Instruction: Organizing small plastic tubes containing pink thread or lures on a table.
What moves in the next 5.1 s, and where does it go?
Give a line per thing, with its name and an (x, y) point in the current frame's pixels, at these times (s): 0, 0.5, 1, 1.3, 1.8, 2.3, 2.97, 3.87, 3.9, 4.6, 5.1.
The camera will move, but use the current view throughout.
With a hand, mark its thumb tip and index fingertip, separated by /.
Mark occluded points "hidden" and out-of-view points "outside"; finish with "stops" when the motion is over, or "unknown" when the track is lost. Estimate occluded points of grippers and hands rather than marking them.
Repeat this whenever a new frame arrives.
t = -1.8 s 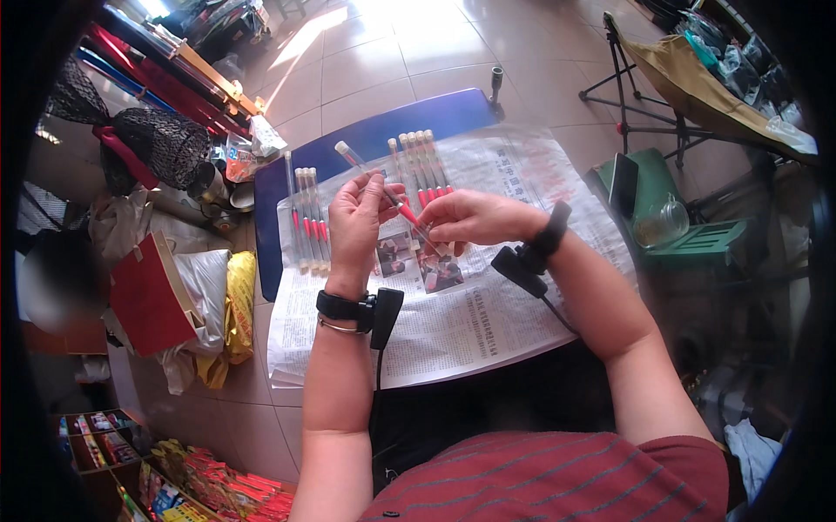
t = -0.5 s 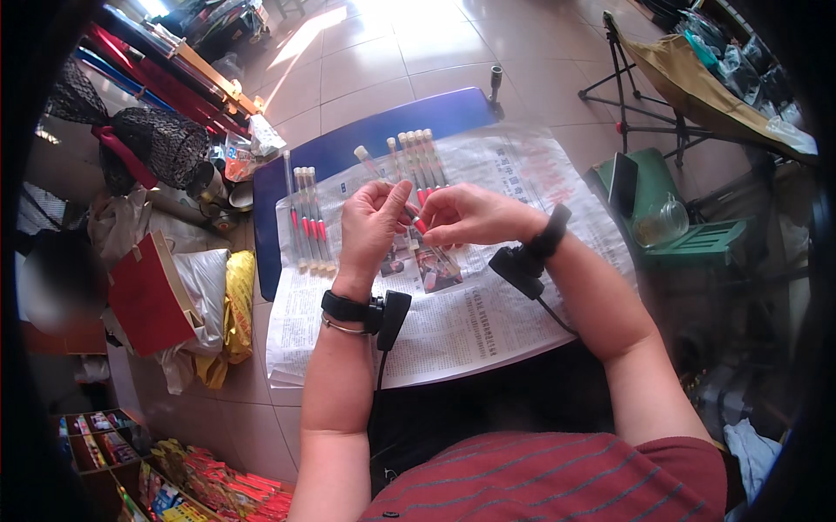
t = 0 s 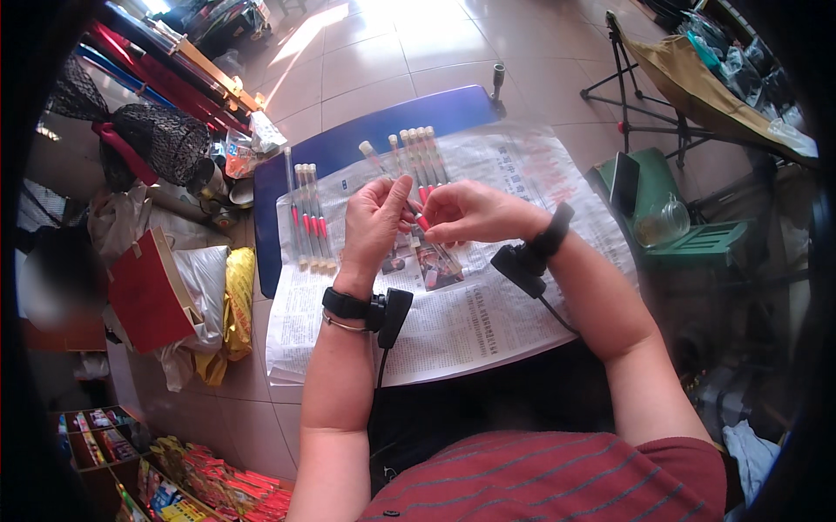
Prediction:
clear tube with pink float: (415, 214) (464, 174) (462, 188) (458, 189) (453, 183) stops
clear tube with pink float: (321, 221) (321, 221) (321, 221) (319, 215) (347, 211) (412, 197) (411, 205) (416, 196) (416, 196) (415, 189) (414, 188)
left hand: (408, 177)/(412, 195) (369, 200)/(348, 187) (357, 222)/(344, 208) (349, 224)/(341, 212) (355, 221)/(346, 194) (413, 199)/(385, 168) (388, 180)/(394, 184) (392, 182)/(399, 189) (391, 182)/(398, 188) (399, 193)/(406, 184) (394, 182)/(402, 180)
right hand: (429, 236)/(431, 226) (460, 190)/(466, 181) (466, 198)/(471, 181) (465, 194)/(471, 175) (464, 181)/(464, 164) (431, 225)/(435, 222) (437, 238)/(441, 232) (452, 209)/(458, 200) (453, 208)/(458, 198) (454, 204)/(461, 194) (449, 213)/(452, 202)

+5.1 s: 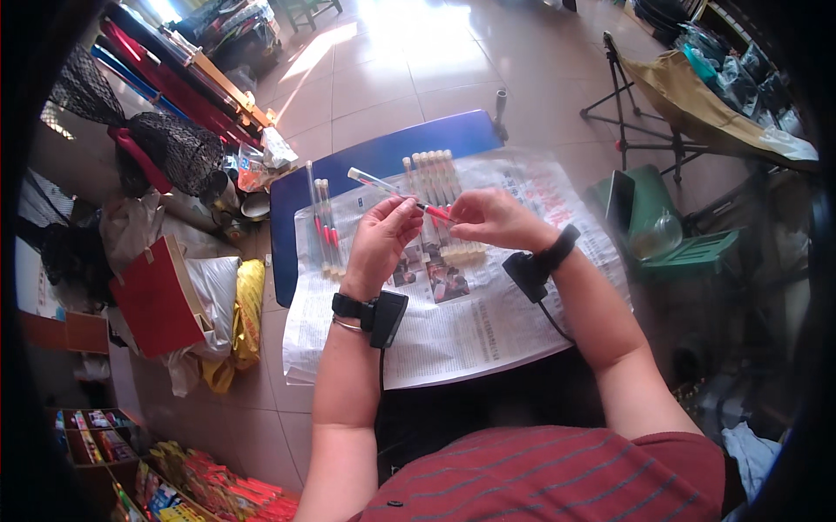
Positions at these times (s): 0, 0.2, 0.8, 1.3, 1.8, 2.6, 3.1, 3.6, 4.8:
clear tube with pink float: (426, 207) (427, 211) (435, 213) (476, 189) (474, 204) stops
clear tube with pink float: (333, 232) (333, 232) (333, 232) (333, 232) (338, 230) (448, 222) (448, 221) (451, 225) (455, 223)
left hand: (406, 201)/(413, 200) (408, 201)/(413, 200) (410, 200)/(417, 204) (360, 234)/(347, 228) (355, 238)/(348, 231) (437, 238)/(442, 223) (444, 234)/(446, 230) (446, 238)/(451, 236) (446, 243)/(449, 237)
right hand: (455, 231)/(459, 220) (455, 233)/(456, 224) (453, 232)/(456, 227) (476, 204)/(486, 203) (481, 214)/(490, 209) (464, 184)/(466, 199) (467, 180)/(465, 196) (464, 182)/(466, 198) (466, 174)/(462, 196)

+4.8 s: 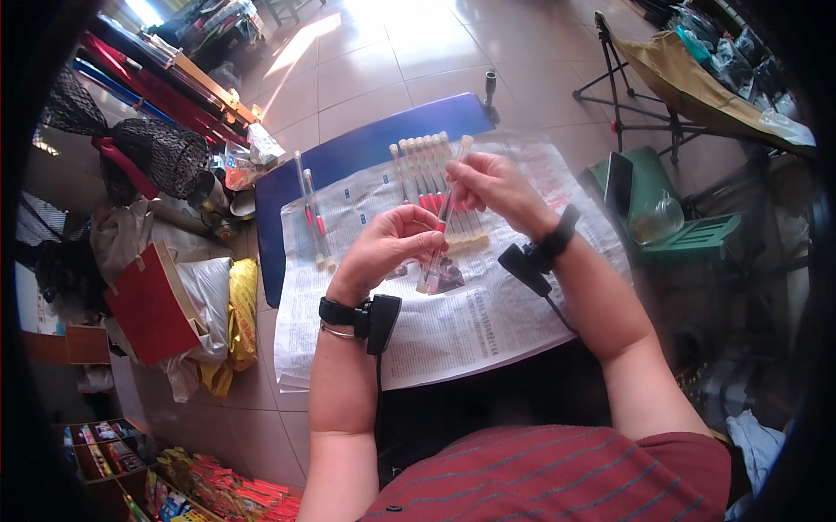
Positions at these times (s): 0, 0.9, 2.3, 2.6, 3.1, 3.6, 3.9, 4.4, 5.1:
clear tube with pink float: (444, 214) (445, 205) (448, 206) (446, 203) (402, 180) (373, 179) (388, 182) (421, 193) (443, 202)
left hand: (437, 235)/(440, 227) (442, 241)/(443, 225) (447, 244)/(449, 227) (441, 235)/(444, 223) (371, 191)/(377, 187) (342, 180)/(352, 175) (395, 192)/(405, 183) (437, 213)/(435, 214) (454, 233)/(448, 233)
right hand: (455, 160)/(453, 183) (459, 157)/(456, 174) (451, 166)/(446, 172) (452, 167)/(447, 170) (489, 127)/(480, 128) (451, 193)/(450, 197) (439, 209)/(439, 213) (450, 177)/(446, 182) (450, 172)/(440, 181)

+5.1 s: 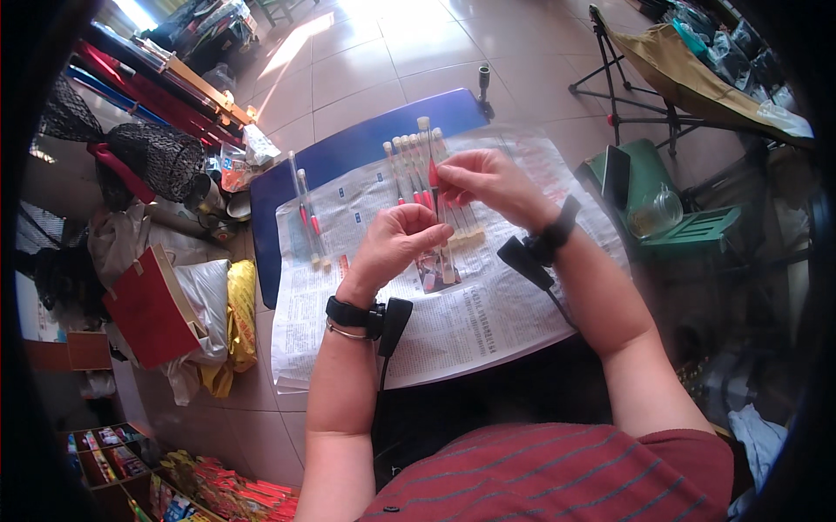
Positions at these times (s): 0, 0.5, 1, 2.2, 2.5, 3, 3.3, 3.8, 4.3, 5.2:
clear tube with pink float: (435, 198) (435, 200) (435, 200) (438, 202) (435, 198) (488, 161) (475, 178) (470, 184) stops
clear tube with pink float: (315, 222) (315, 222) (315, 222) (315, 222) (315, 222) (315, 222) (318, 217) (329, 222) (428, 191) (454, 177)
longer clear tube with pink float: (303, 211) (303, 211) (303, 211) (303, 211) (303, 211) (303, 211) (303, 211) (303, 211) (303, 211) (375, 189)
left hand: (448, 230)/(443, 230) (449, 231)/(441, 233) (450, 231)/(442, 233) (445, 232)/(440, 232) (416, 201)/(430, 207) (344, 212)/(319, 201) (349, 223)/(327, 211) (348, 234)/(342, 224) (428, 229)/(418, 205) (388, 230)/(389, 215)
right hand: (444, 168)/(433, 177) (443, 169)/(434, 179) (442, 171)/(433, 179) (463, 153)/(456, 132) (467, 164)/(451, 148) (482, 176)/(499, 174) (476, 196)/(494, 193) (474, 185)/(488, 181) (448, 174)/(451, 170) (448, 167)/(447, 167)

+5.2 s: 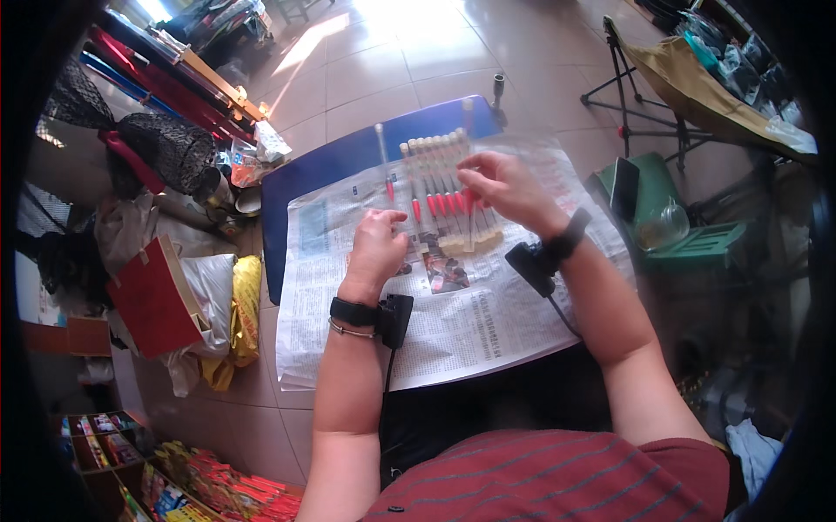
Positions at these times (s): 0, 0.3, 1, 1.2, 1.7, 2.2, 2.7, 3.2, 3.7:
clear tube with pink float: (470, 183) (465, 190) (462, 197) (461, 196) (415, 169) (435, 190) (432, 197) (432, 198) (442, 208)
left hand: (398, 233)/(400, 217) (405, 217)/(405, 210) (455, 238)/(452, 228) (447, 229)/(445, 220) (367, 184)/(364, 175) (373, 183)/(368, 167) (426, 197)/(432, 184) (423, 197)/(430, 185) (425, 203)/(441, 199)
right hand: (462, 172)/(461, 173) (459, 177)/(459, 175) (468, 158)/(465, 167) (482, 144)/(480, 152) (490, 141)/(487, 143) (456, 194)/(455, 188) (438, 213)/(442, 212) (440, 204)/(441, 212) (466, 172)/(452, 142)

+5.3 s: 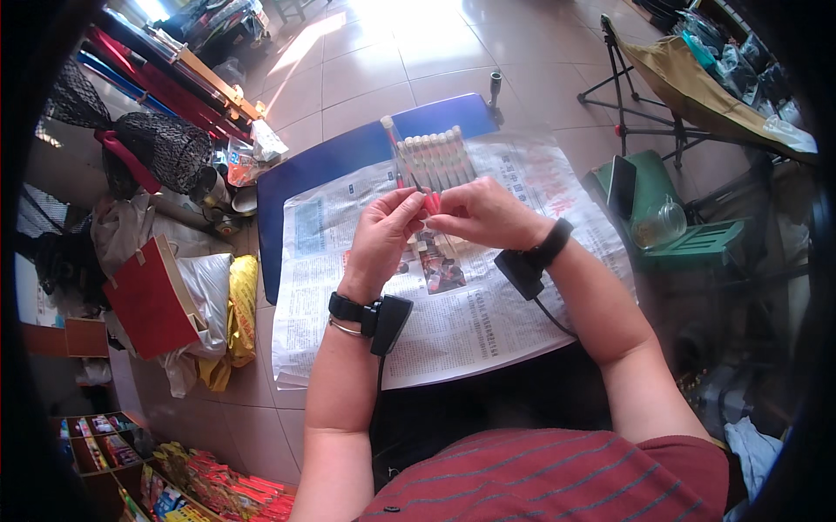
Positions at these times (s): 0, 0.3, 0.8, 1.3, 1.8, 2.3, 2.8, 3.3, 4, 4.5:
clear tube with pink float: (479, 188) (479, 188) (479, 188) (479, 188) (479, 188) (479, 188) (479, 188) (487, 183) (435, 194) (434, 192)
clear tube with pink float: (426, 196) (396, 193) (383, 209) (407, 212) (405, 205) stops
left hand: (414, 194)/(426, 191) (396, 192)/(400, 191) (384, 209)/(376, 213) (410, 202)/(404, 199) (407, 207)/(388, 204) (409, 211)/(387, 215) (415, 210)/(402, 212) (422, 210)/(411, 212) (441, 204)/(445, 198) (435, 204)/(446, 199)
right hand: (433, 225)/(447, 222) (433, 215)/(446, 218) (447, 195)/(459, 201) (451, 191)/(464, 196) (451, 192)/(463, 195) (450, 191)/(461, 192) (485, 197)/(497, 191) (497, 201)/(499, 192) (449, 221)/(448, 208) (438, 223)/(456, 210)

